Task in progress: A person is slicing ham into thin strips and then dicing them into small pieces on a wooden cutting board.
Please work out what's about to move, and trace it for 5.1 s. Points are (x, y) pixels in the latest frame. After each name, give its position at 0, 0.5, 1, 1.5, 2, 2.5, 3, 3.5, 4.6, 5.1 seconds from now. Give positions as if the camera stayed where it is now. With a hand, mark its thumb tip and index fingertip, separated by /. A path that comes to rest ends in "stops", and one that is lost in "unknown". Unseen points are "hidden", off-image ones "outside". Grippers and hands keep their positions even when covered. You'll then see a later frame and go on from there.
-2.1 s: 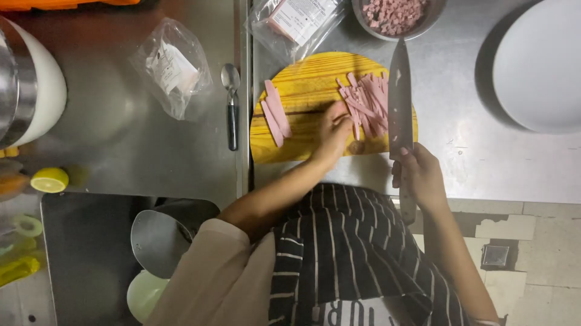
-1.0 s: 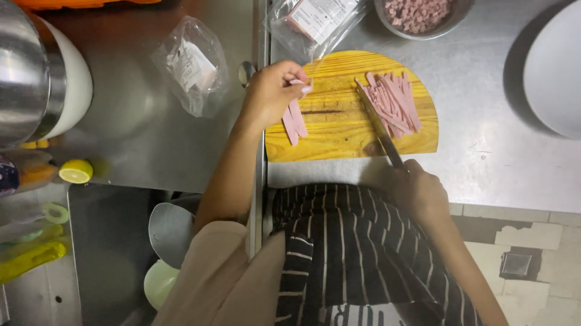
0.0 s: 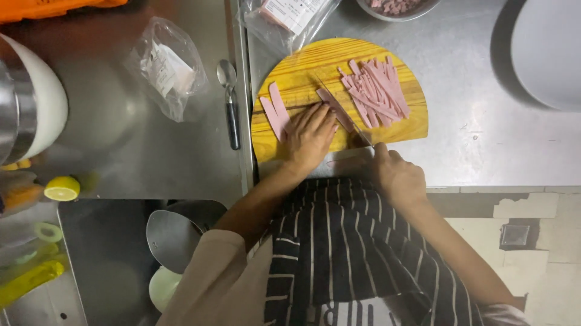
large kitchen knife: (354, 127) (351, 126) (342, 123) (338, 117) (382, 120) (352, 127) (347, 122) (348, 121) (378, 110) (405, 130)
left hand: (334, 126)/(335, 114) (335, 121)/(334, 111) (334, 125)/(331, 111) (334, 123)/(331, 115) (325, 104)/(330, 90) (309, 90)/(307, 74) (346, 49)/(346, 22) (358, 54)/(358, 17) (324, 102)/(331, 89) (338, 82)/(346, 78)
right hand: (378, 166)/(383, 159) (381, 165)/(384, 160) (368, 157)/(367, 144) (366, 149)/(365, 144) (392, 162)/(397, 162) (372, 167)/(378, 154) (370, 155)/(379, 144) (378, 157)/(373, 141) (388, 153)/(390, 147) (411, 173)/(411, 169)

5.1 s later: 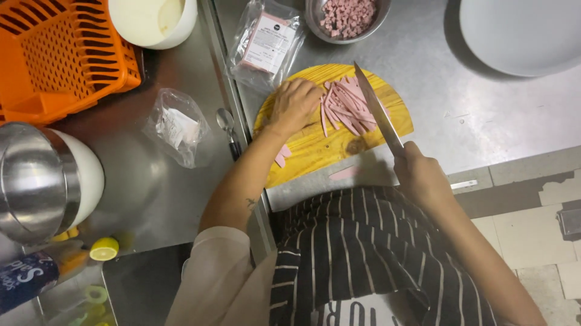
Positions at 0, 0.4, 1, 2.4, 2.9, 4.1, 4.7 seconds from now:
large kitchen knife: (385, 127) (400, 131) (403, 133) (343, 141) (353, 145) (337, 131) (370, 123)
short ham piece: (343, 174) (343, 174) (351, 171) (330, 134) (329, 131) (311, 121) (317, 107)
left hand: (318, 101)/(322, 96) (320, 127)/(317, 113) (347, 176)/(348, 164) (326, 155)/(329, 143) (324, 153)/(326, 137) (324, 153)/(326, 134) (314, 120)/(302, 101)
right hand: (402, 163)/(402, 160) (413, 168)/(418, 167) (415, 169)/(421, 169) (378, 181)/(373, 159) (400, 178)/(390, 163) (361, 155)/(364, 147) (387, 155)/(392, 154)

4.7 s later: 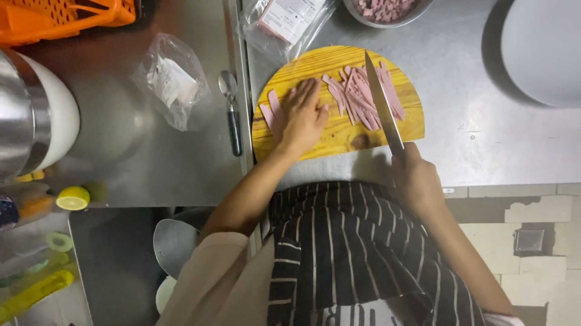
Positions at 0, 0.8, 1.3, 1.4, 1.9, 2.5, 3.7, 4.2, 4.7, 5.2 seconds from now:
large kitchen knife: (388, 122) (374, 134) (367, 131) (364, 134) (347, 131) (343, 129) (339, 116) (347, 139) (347, 140) (349, 133)
narrow ham slice: (276, 107) (286, 121) (333, 121) (334, 122) (335, 118) (333, 113) (332, 106) (331, 110) (331, 115) (331, 110)
left hand: (328, 106)/(321, 82) (289, 108)/(283, 99) (322, 113)/(313, 100) (319, 118)/(309, 103) (332, 135)/(331, 121) (332, 132)/(331, 119) (332, 136)/(328, 119) (329, 135)/(325, 121) stops
right hand: (398, 159)/(401, 158) (389, 174)/(394, 158) (388, 170)/(389, 164) (383, 170)/(385, 163) (373, 170)/(373, 161) (366, 167)/(367, 156) (357, 155)/(362, 142) (369, 179)/(373, 172) (372, 183)/(373, 173) (364, 167)/(371, 163)

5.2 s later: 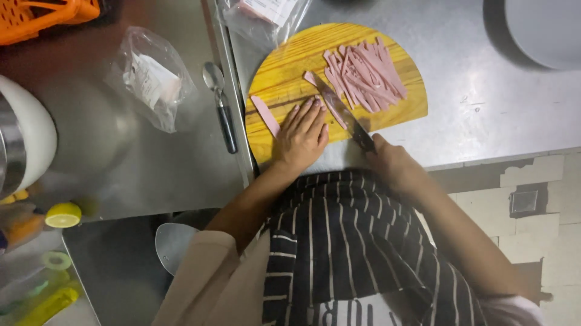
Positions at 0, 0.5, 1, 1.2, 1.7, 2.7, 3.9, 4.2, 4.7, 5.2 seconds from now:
large kitchen knife: (349, 120) (381, 107) (406, 101) (392, 107) (365, 124) (338, 119) (328, 115) (323, 114) (329, 117) (330, 106)
narrow ham slice: (327, 98) (335, 85) (335, 80) stops
narrow ham slice: (265, 116) (265, 116) (265, 116) (273, 118) (293, 122) (310, 100) (309, 94) (309, 93) (320, 100) (311, 96)
left hand: (327, 123)/(325, 108) (330, 113)/(338, 94) (314, 89)/(316, 62) (288, 80)/(288, 62) (286, 115)/(276, 107) (311, 117)/(315, 104) (314, 118)/(312, 105) (315, 118)/(314, 106) (315, 118)/(313, 107) (311, 116)/(314, 102)
right hand: (367, 155)/(374, 150) (395, 148)/(397, 145) (413, 150)/(415, 141) (402, 155)/(404, 147) (386, 160)/(385, 149) (370, 156)/(365, 132) (363, 145)/(361, 130) (355, 141)/(350, 128) (363, 146)/(357, 135) (354, 142)/(355, 129)

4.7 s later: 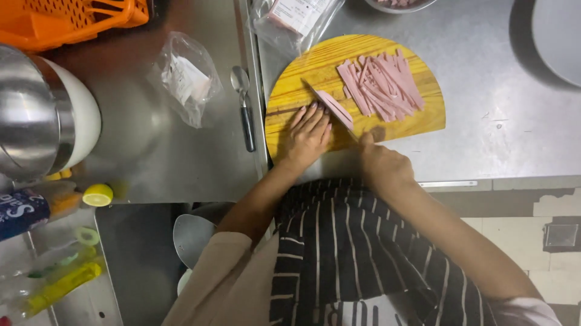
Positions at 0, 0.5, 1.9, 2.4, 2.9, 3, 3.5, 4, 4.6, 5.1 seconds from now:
large kitchen knife: (343, 124) (345, 114) (436, 138) (402, 121) (398, 111) (396, 107) (376, 102) (370, 102) (366, 99) (365, 101)
bunch of thin ham strips: (382, 85) (382, 85) (365, 100) (348, 100) (354, 100) (354, 98) (358, 98) (360, 95) (360, 93) (361, 90)
left hand: (330, 125)/(329, 114) (327, 122)/(330, 109) (347, 115)/(372, 86) (353, 130)/(339, 83) (367, 129)/(350, 79) (377, 127)/(349, 73) (366, 98)/(356, 72) (369, 97)/(356, 72) (366, 94)/(355, 71) (363, 96)/(354, 74)
right hand: (375, 155)/(370, 144) (367, 151)/(369, 138) (436, 178)/(438, 172) (409, 179)/(417, 153) (407, 158)/(410, 148) (405, 157)/(408, 143) (392, 153)/(392, 145) (389, 148)/(389, 145) (381, 145)/(382, 141) (377, 144)/(381, 139)

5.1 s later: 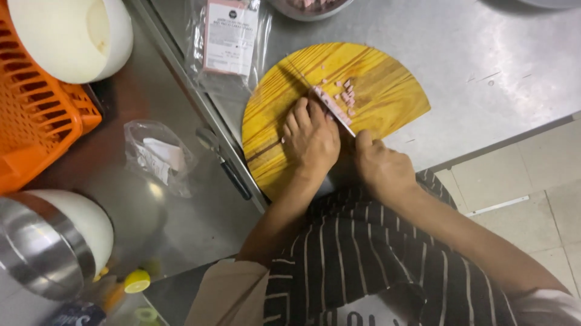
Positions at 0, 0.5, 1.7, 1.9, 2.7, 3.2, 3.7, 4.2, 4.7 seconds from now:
large kitchen knife: (336, 114) hidden (327, 117) (326, 120) (326, 115) (323, 119) (322, 114) (328, 109) (324, 122)
bunch of thin ham strips: (327, 109) (208, 165) (318, 115) stops
left hand: (330, 116)/(312, 98) (215, 179)/(202, 171) (317, 129)/(295, 109) (317, 129)/(298, 112) (317, 126)/(299, 107) (318, 129)/(299, 111) (317, 127)/(296, 109) (320, 127)/(298, 107) (318, 134)/(294, 111)
right hand: (366, 154)/(368, 147) (236, 180)/(233, 167) (355, 167)/(359, 156) (358, 167)/(360, 155) (357, 154)/(356, 149) (354, 164)/(357, 149) (347, 153)/(352, 148) (358, 150)/(357, 145) (348, 166)/(354, 160)

